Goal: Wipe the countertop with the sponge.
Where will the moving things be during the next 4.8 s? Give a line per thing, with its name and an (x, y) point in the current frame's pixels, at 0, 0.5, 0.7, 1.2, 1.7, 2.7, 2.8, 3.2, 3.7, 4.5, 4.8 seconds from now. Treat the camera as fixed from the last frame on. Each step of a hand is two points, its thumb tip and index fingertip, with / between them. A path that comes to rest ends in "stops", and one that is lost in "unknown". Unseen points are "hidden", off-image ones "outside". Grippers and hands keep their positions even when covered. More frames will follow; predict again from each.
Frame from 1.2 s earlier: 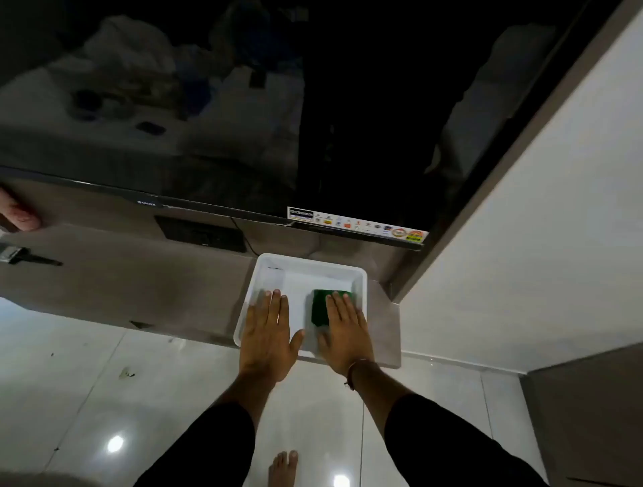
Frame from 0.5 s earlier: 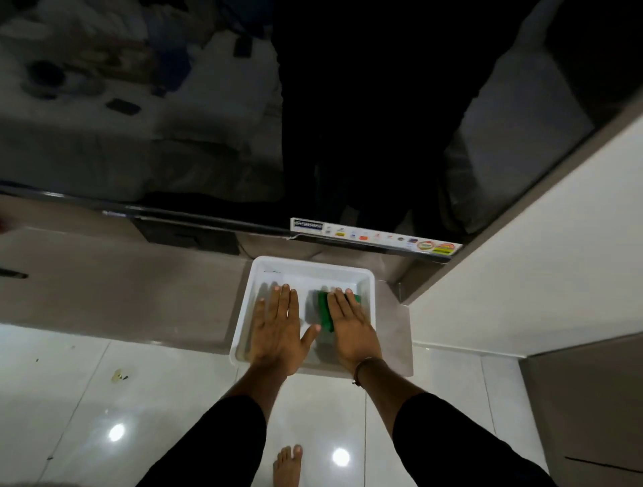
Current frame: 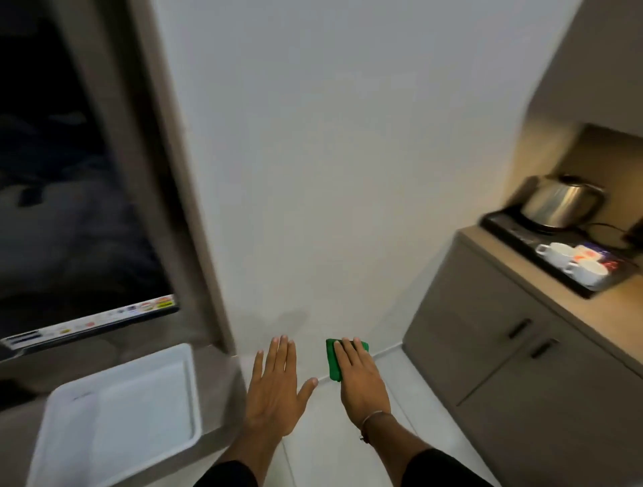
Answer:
green sponge: (345, 357) (585, 383) outside outside outside outside outside outside outside outside outside
left hand: (315, 376)/(289, 339) (558, 374)/(532, 328) (623, 369)/(603, 327) outside outside/(641, 316) stops
right hand: (352, 372)/(342, 336) (588, 401)/(596, 362) outside outside outside outside outside outside outside outside outside

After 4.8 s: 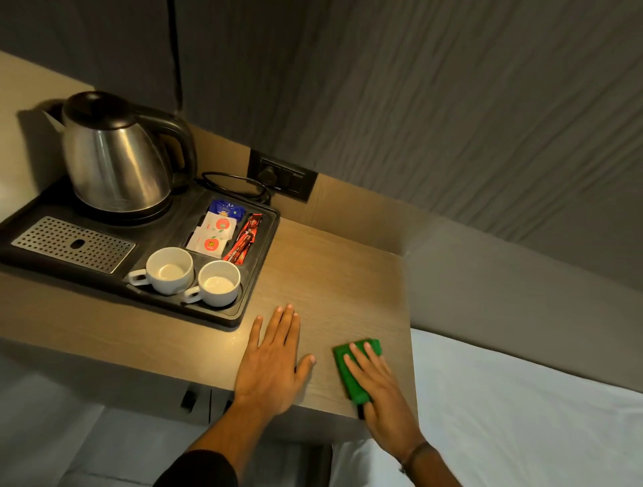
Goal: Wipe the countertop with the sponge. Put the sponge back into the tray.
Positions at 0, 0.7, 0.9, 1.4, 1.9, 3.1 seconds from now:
green sponge: (358, 369) (357, 351) (364, 322) outside hidden hidden
left hand: (313, 354)/(294, 313) (313, 354)/(294, 313) (312, 354)/(295, 311) outside unknown
right hand: (367, 395)/(350, 356) (364, 368)/(352, 326) (367, 340)/(355, 303) outside/(197, 477) unknown

